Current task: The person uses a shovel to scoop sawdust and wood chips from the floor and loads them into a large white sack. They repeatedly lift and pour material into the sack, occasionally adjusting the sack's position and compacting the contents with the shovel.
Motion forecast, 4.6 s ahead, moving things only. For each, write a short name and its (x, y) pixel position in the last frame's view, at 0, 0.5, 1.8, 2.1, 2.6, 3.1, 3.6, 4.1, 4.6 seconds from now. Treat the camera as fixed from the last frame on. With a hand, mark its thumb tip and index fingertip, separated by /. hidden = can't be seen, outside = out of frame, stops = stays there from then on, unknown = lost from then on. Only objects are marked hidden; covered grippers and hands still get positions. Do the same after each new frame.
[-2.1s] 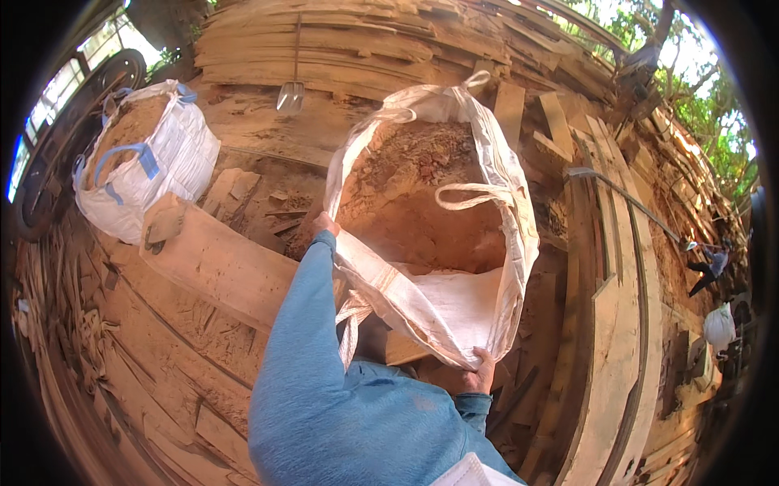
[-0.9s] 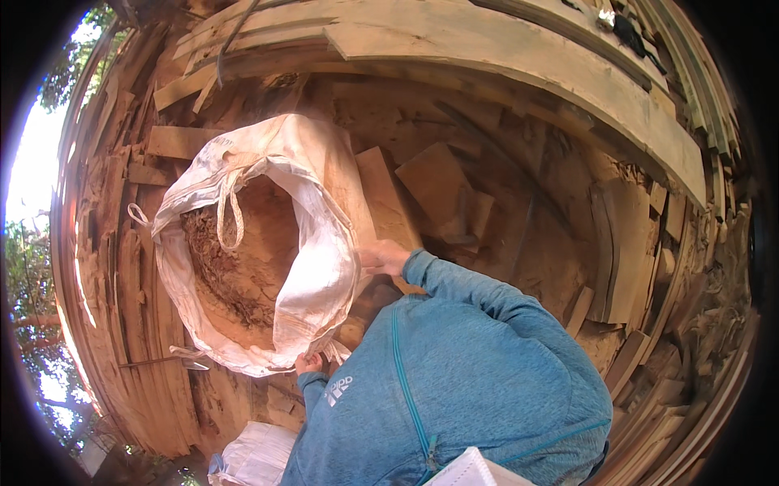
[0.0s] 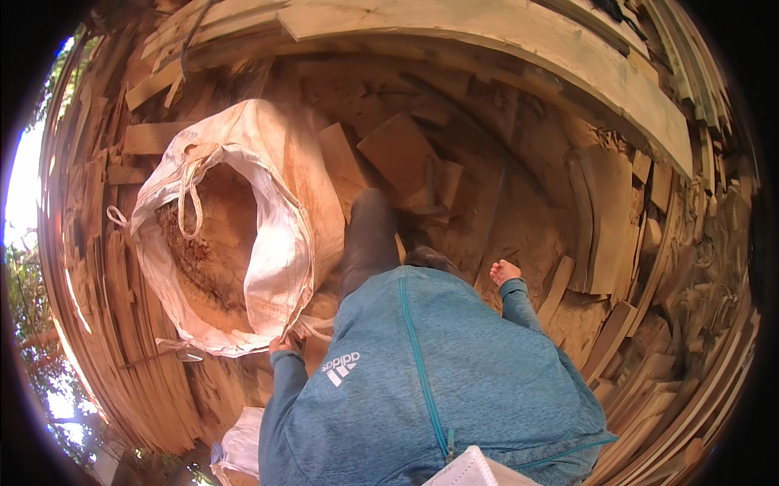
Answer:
left hand: (283, 334)/(282, 333) (288, 325)/(292, 323) (384, 232)/(388, 231) (377, 151)/(376, 150) (425, 192)/(422, 191) (373, 153)/(371, 152) (278, 87)/(279, 86) (256, 140)/(249, 143) (260, 145)/(259, 148)
right hand: (501, 261)/(500, 260) (502, 265)/(500, 266) (524, 69)/(528, 50) (520, 61)/(519, 36) (523, 72)/(521, 48) (527, 81)/(526, 57) (371, 24)/(367, 4) (331, 39)/(323, 15) (330, 39)/(322, 14)

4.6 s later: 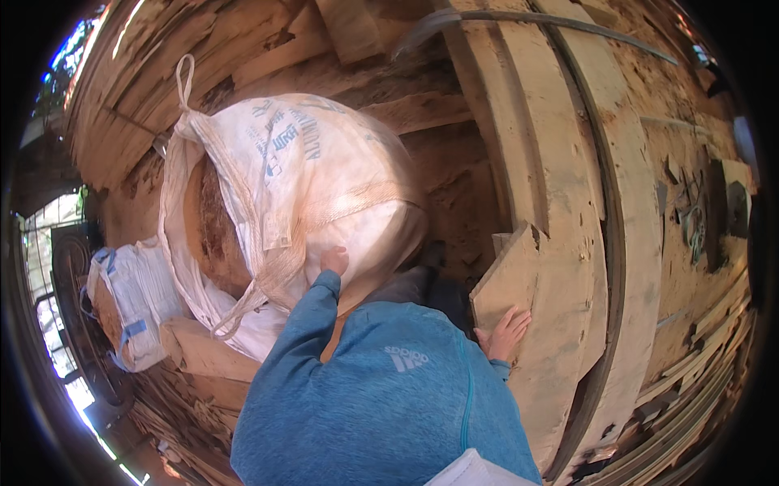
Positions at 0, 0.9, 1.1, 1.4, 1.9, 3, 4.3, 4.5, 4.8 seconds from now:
large white bulk sack with white loops: (290, 219) (290, 219) (290, 219) (284, 207) (287, 208) (260, 216) (262, 215) (258, 217) (268, 221)
shovel with long dark wooden handle: (536, 18) (536, 18) (536, 18) (536, 18) (519, 37) (466, 1) outside outside outside
left hand: (346, 255)/(345, 251) (347, 239)/(330, 225) (350, 242)/(327, 229) (346, 229)/(336, 225) (281, 212)/(250, 234) (304, 158)/(300, 171) (338, 124)/(328, 136) (319, 142)/(319, 149) (316, 198)/(312, 209)
right hand: (480, 330)/(519, 306) (612, 219)/(615, 224) (588, 121)/(588, 131) (557, 38)/(554, 45) (550, 37)/(552, 41) outside outside outside outside

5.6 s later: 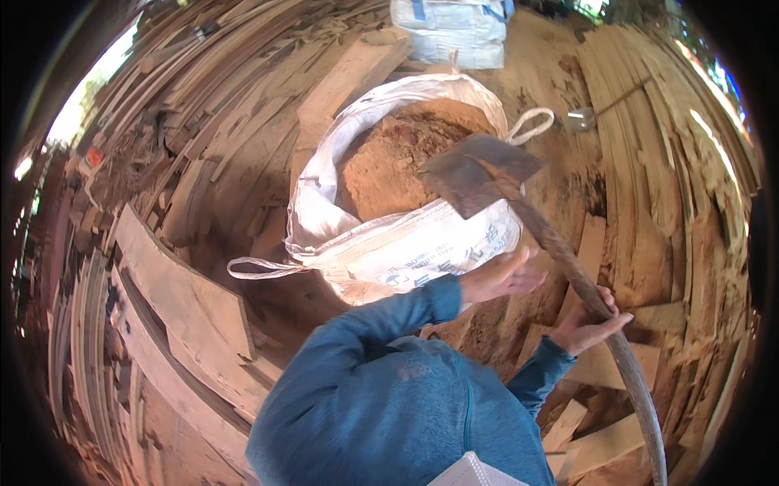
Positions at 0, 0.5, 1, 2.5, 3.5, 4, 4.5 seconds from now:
shovel with long dark wooden handle: (572, 270) (528, 257) (455, 237) (512, 272) (518, 255) (534, 285) (536, 294)
left hand: (517, 243)/(533, 253) (466, 191)/(465, 203) (383, 176)/(385, 183) (482, 213)/(471, 221) (477, 160)/(472, 166) (512, 229)/(507, 231) (473, 258)/(473, 244)
right hand: (630, 323)/(614, 307) (675, 380)/(665, 365) (590, 303)/(581, 314) unknown

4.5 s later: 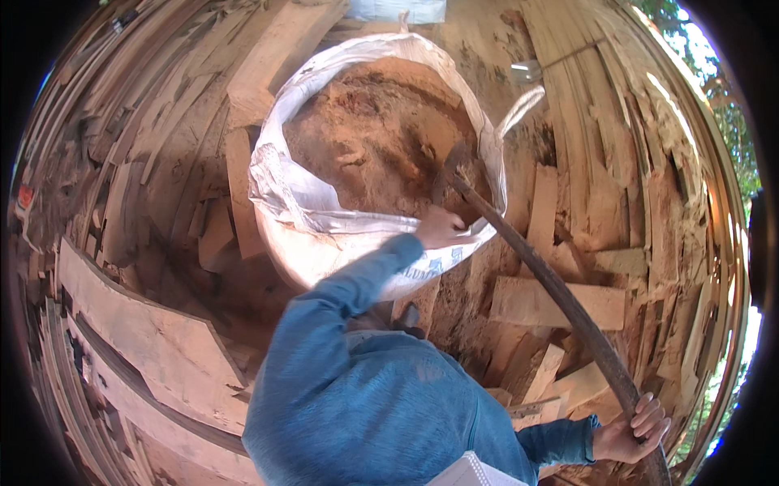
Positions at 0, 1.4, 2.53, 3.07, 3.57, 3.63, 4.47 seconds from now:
shovel with long dark wooden handle: (554, 286) (581, 231) (521, 288) (499, 201) (491, 236) (499, 254) (500, 260)
left hand: (462, 238)/(458, 221) (500, 125)/(517, 140) (438, 229)/(431, 241) (391, 124)/(384, 133) (397, 180)/(392, 190) (399, 191)/(394, 201) (462, 178)/(461, 199)

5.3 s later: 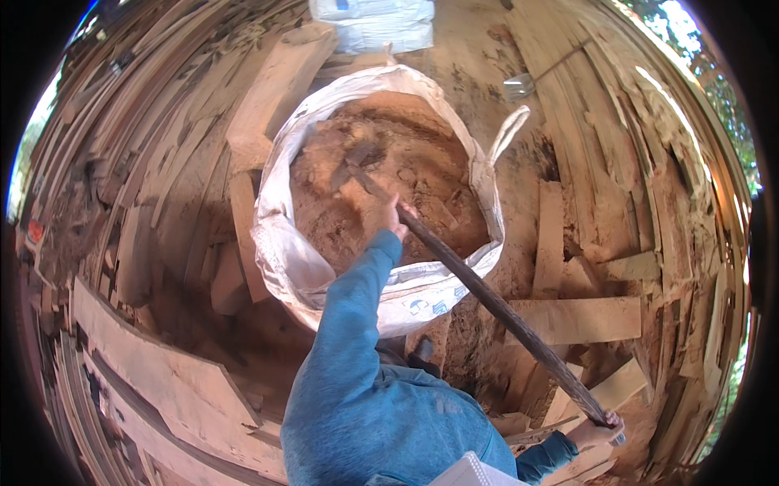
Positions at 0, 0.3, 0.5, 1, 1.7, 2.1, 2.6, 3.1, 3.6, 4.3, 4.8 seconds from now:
shovel with long dark wooden handle: (472, 282) (447, 280) (436, 279) (459, 326) (438, 292) (470, 319) (495, 338) (486, 328) (521, 327) (537, 345) (507, 329)
left hand: (394, 192)/(399, 202) (359, 186)/(366, 194) (342, 181)/(352, 188) (423, 258)/(419, 266) (393, 194)/(393, 199) (429, 240)/(430, 248) (470, 267)/(467, 274) (469, 256)/(466, 262) (492, 226)/(488, 236) (509, 286)/(503, 299) (488, 280)/(485, 300)
right hand: (624, 419)/(614, 426) (594, 402)/(585, 410) (570, 390)/(563, 397) (617, 473)/(609, 475) (532, 425)/(522, 429) (590, 468)/(578, 472) outside outside outside unknown

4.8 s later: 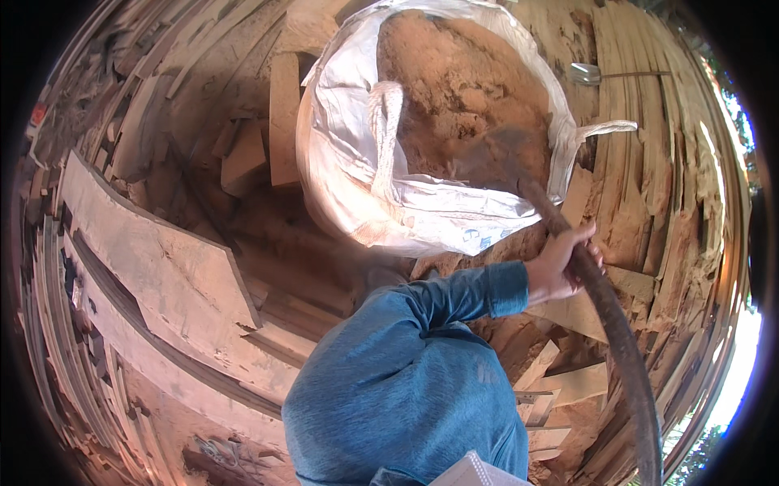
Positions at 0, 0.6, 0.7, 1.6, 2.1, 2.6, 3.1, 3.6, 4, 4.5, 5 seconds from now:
shovel with long dark wooden handle: (590, 277) (574, 239) (579, 265) (553, 224) (538, 246) (518, 278) (523, 244) (500, 203) (522, 182) (533, 264) (572, 289)
left hand: (590, 226)/(584, 242) (496, 154)/(487, 173) (499, 167)/(490, 184) (450, 100)/(447, 108) (476, 117)/(469, 125) (452, 104)/(443, 112) (501, 132)/(495, 146) (488, 127)/(488, 142) (503, 84)/(506, 99) (539, 189)/(525, 194) (579, 240)/(568, 241)
right hand: (661, 476)/(659, 471) (672, 442)/(664, 443) (670, 438)/(661, 440) (672, 427)/(658, 438) (611, 475)/(596, 480) (571, 448)/(565, 447) (549, 465)/(543, 465) (514, 395)/(509, 405) (527, 373)/(520, 375) outside outside

